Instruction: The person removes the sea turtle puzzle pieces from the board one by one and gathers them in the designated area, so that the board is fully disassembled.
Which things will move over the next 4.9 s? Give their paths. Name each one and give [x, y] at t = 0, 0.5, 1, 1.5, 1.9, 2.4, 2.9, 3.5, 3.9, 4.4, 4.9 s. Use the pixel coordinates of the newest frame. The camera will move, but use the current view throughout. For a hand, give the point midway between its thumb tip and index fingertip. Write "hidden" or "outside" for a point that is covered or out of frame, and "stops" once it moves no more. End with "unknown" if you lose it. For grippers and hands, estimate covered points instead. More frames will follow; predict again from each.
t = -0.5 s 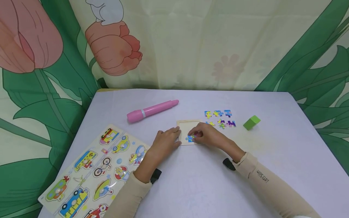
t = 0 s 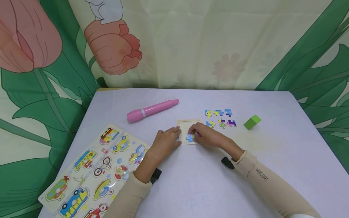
blue and green jigsaw piece: [191, 138] [191, 138] [192, 135] [197, 132] [224, 133] [226, 137] stops
right hand: [194, 137] [195, 137] [196, 134] [201, 129] [227, 131] [229, 134] [228, 134] [217, 132] [200, 135] [200, 137] [211, 132]

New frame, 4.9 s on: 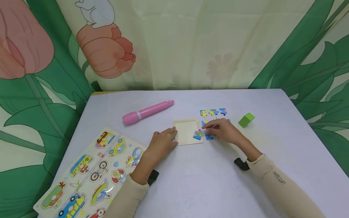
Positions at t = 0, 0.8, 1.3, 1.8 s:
pink, green and blue jigsaw piece: [198, 135] [197, 135] [207, 134] [233, 133]
right hand: [206, 131] [199, 136] [207, 136] [234, 134]

